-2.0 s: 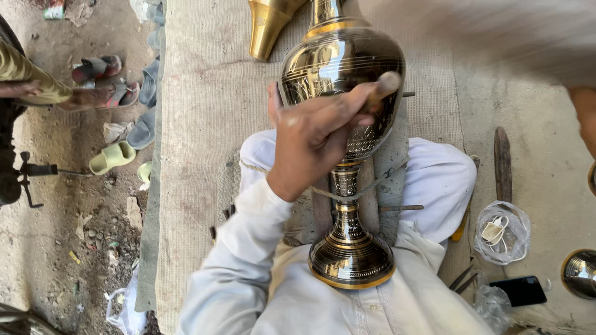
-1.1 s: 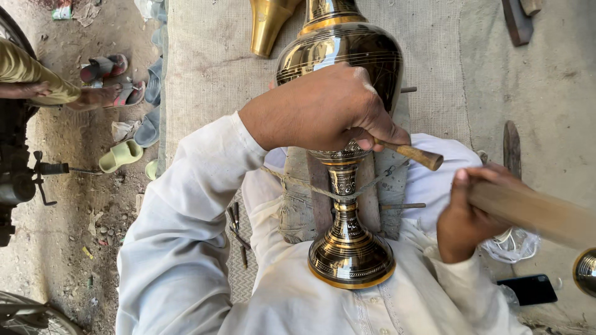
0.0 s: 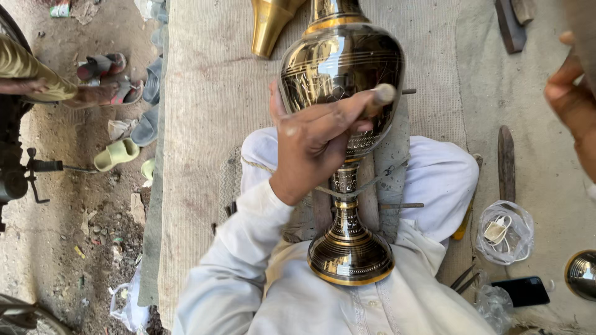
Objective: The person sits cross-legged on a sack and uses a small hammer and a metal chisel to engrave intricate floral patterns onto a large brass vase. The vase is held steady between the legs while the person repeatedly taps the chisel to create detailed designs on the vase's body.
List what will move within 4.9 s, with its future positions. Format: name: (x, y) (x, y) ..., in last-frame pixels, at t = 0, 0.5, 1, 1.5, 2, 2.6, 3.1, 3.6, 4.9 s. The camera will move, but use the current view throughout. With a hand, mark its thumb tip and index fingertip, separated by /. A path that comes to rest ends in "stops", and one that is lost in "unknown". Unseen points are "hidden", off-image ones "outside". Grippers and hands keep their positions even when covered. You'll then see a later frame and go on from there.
small metal chisel: (376, 101) (402, 111) (415, 154) (417, 156) (401, 112) (214, 122) (283, 154) (293, 165) (294, 78)
wooden mallet stick: (583, 37) (494, 114) (518, 219) (523, 218) (514, 229) (389, 307) (497, 246) (358, 216) (475, 145)
left hand: (348, 121)/(364, 85) (343, 131)/(396, 97) (361, 142)/(401, 145) (365, 143)/(412, 144) (370, 123)/(384, 124) (238, 138)/(223, 113) (299, 177)/(292, 150) (306, 184)/(304, 159) (323, 112)/(302, 68)
right hand: (525, 91)/(523, 70) (519, 135)/(525, 130) (476, 183)/(514, 181) (453, 178)/(490, 178) (441, 196)/(467, 194) outside (438, 272)/(421, 228) (374, 235)/(370, 211) (435, 189)/(437, 169)

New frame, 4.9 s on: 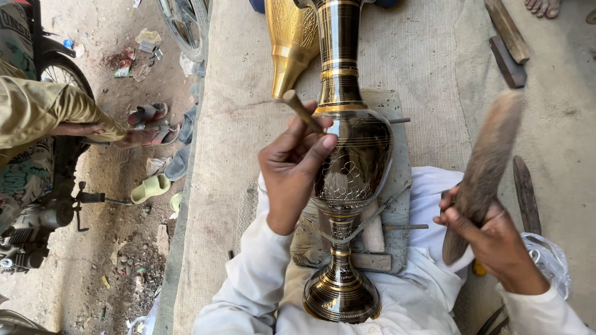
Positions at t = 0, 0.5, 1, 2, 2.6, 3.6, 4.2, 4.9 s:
small metal chisel: (304, 112) (333, 106) (353, 107) (411, 147) (353, 95) (332, 126) (403, 133) (351, 114)
wooden mallet stick: (484, 172) (417, 106) (433, 49) (549, 180) (442, 125) (466, 11) (580, 120) (451, 151)
left hand: (330, 140)/(311, 104) (350, 132)/(328, 95) (355, 136)/(352, 98) (373, 155)/(417, 137) (359, 132)/(348, 93) (346, 142)/(330, 118) (363, 153)/(397, 124) (356, 141)/(354, 102)
right hand: (449, 216)/(449, 197) (480, 121)/(464, 96) (494, 66)/(484, 39) (480, 173)/(488, 181) (492, 144)/(474, 120) (505, 59)/(506, 31) (510, 151)/(529, 135) (484, 176)/(484, 158)

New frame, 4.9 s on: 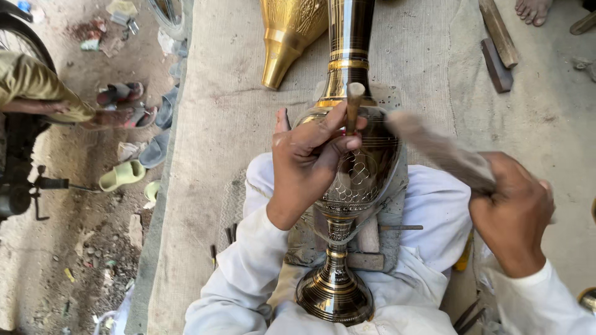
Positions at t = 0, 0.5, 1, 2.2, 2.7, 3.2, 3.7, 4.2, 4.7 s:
small metal chisel: (353, 108) (363, 110) (335, 123) (414, 175) (370, 113) (346, 125) (328, 139) (405, 148) (412, 196)
wooden mallet stick: (445, 152) (501, 40) (432, 35) (550, 222) (506, 71) (532, 29) (425, 82) (588, 139) (500, 243)
left hand: (356, 137)/(358, 95) (343, 140)/(361, 105) (342, 143)/(335, 117) (365, 169)/(407, 163) (349, 144)/(364, 106) (344, 141)/(341, 108) (341, 149)/(326, 121) (355, 165)/(394, 142) (367, 184)/(406, 184)
right hand: (475, 178)/(477, 160) (514, 89)/(514, 54) (503, 70)/(505, 48) (484, 191)/(492, 199) (506, 140)/(497, 117) (500, 76)/(490, 52) (499, 70)/(492, 45) (520, 165)/(538, 142) (464, 202)/(489, 210)

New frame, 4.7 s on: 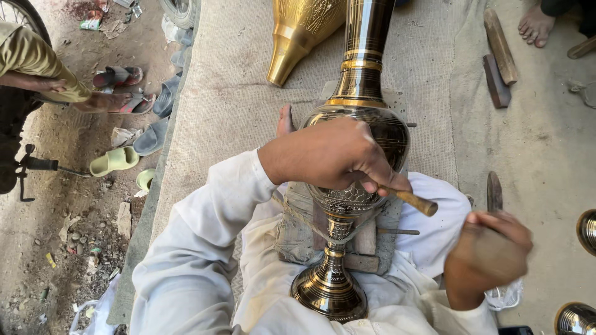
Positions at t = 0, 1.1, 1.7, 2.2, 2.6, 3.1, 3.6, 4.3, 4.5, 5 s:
small metal chisel: (413, 200) (353, 133) (341, 150) (415, 171) (409, 204) (345, 143) (337, 150) (345, 155) (381, 164) (396, 201)
wooden mallet stick: (494, 251) (506, 53) (425, 96) (577, 199) (535, 288) (441, 151) (432, 104) (424, 123) (455, 151) (527, 275)
left hand: (368, 185)/(408, 188) (348, 152)/(354, 121) (349, 158)/(347, 138) (356, 179)/(402, 163) (365, 190)/(396, 194) (345, 159)/(347, 133) (340, 163)/(336, 138) (347, 163)/(350, 146) (344, 174)/(375, 151) (340, 188)/(380, 193)
right hand: (461, 210)/(485, 219) (527, 109)/(498, 73) (526, 96)/(482, 60) (509, 194)/(526, 187) (471, 223)/(493, 235) (506, 173)/(492, 156) (550, 122)/(508, 86) (524, 128)/(490, 98) (501, 175)/(504, 147) (473, 220)/(504, 223)

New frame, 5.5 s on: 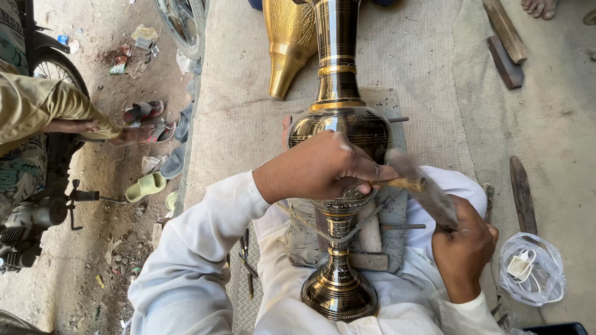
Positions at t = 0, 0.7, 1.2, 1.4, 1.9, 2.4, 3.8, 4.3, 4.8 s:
small metal chisel: (400, 183) (339, 156) (326, 165) (353, 168) (376, 188) (382, 194) (323, 163) (339, 165) (378, 183)
wooden mallet stick: (424, 189) (426, 173) (414, 117) (445, 146) (512, 205) (430, 211) (423, 124) (479, 116) (424, 194)
left hand: (355, 186)/(399, 177) (337, 168)/(348, 146) (337, 171)/(332, 154) (341, 177)/(353, 157) (332, 193)/(376, 179) (340, 193)/(381, 181) (325, 171)/(327, 154) (337, 176)/(343, 157) (333, 182)/(377, 167)
right hand: (445, 221)/(447, 203) (454, 195)/(454, 177) (484, 116)/(459, 94) (502, 157)/(494, 126) (460, 211)/(470, 202) (439, 220)/(453, 214) (465, 156)/(454, 128) (500, 168)/(473, 130) (436, 205)/(444, 198)

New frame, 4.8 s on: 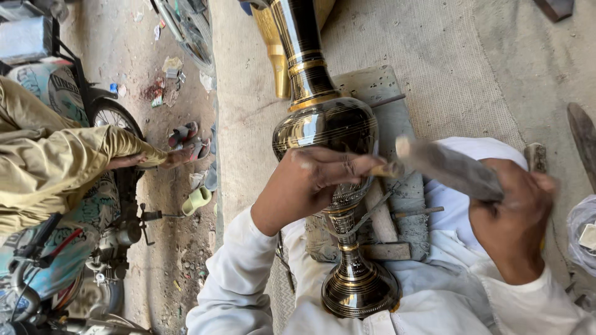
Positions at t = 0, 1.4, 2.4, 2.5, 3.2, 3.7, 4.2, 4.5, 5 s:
small metal chisel: (382, 170) (315, 156) (366, 152) (372, 154) (369, 142) (318, 153) (311, 150) (315, 159) (339, 144)
wooden mallet stick: (452, 169) (409, 104) (471, 132) (469, 139) (472, 139) (394, 108) (397, 101) (368, 117) (482, 71)
left hand: (338, 176)/(375, 155) (327, 161)/(314, 143) (331, 173)/(357, 146) (335, 172)/(364, 146) (336, 159)/(360, 138) (318, 162)/(318, 140) (320, 156)/(306, 137) (321, 157)/(304, 142) (329, 160)/(337, 135)
right hand: (468, 180)/(475, 171) (507, 110)/(469, 75) (487, 157)/(490, 142) (484, 156)/(485, 143) (464, 161)/(465, 138) (476, 116)/(445, 86) (494, 104)/(457, 67) (469, 97)/(422, 50) (483, 121)/(478, 96)

